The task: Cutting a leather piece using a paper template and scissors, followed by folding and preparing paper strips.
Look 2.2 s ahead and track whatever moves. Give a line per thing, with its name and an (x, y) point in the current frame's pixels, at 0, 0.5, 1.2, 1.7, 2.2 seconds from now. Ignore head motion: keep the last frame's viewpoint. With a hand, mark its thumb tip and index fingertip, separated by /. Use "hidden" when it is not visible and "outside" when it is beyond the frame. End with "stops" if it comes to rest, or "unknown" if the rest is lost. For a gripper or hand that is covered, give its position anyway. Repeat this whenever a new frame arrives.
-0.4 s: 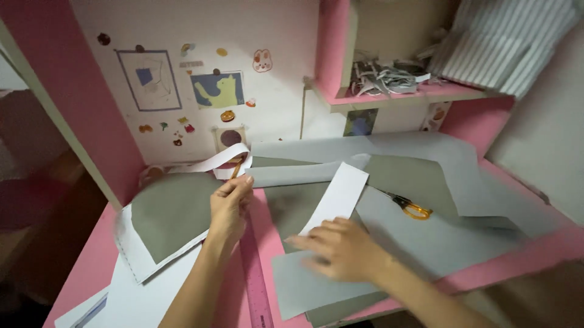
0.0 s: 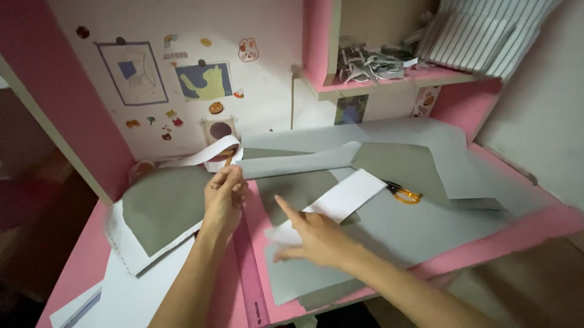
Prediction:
left hand: (240, 168)/(235, 178) (275, 182)/(269, 210) (247, 170)/(275, 203) (258, 173)/(276, 204) (261, 178)/(274, 202)
right hand: (273, 261)/(277, 196) (278, 215)/(284, 195) (318, 146)/(313, 153) (372, 55)/(368, 33) (366, 56)/(361, 47)

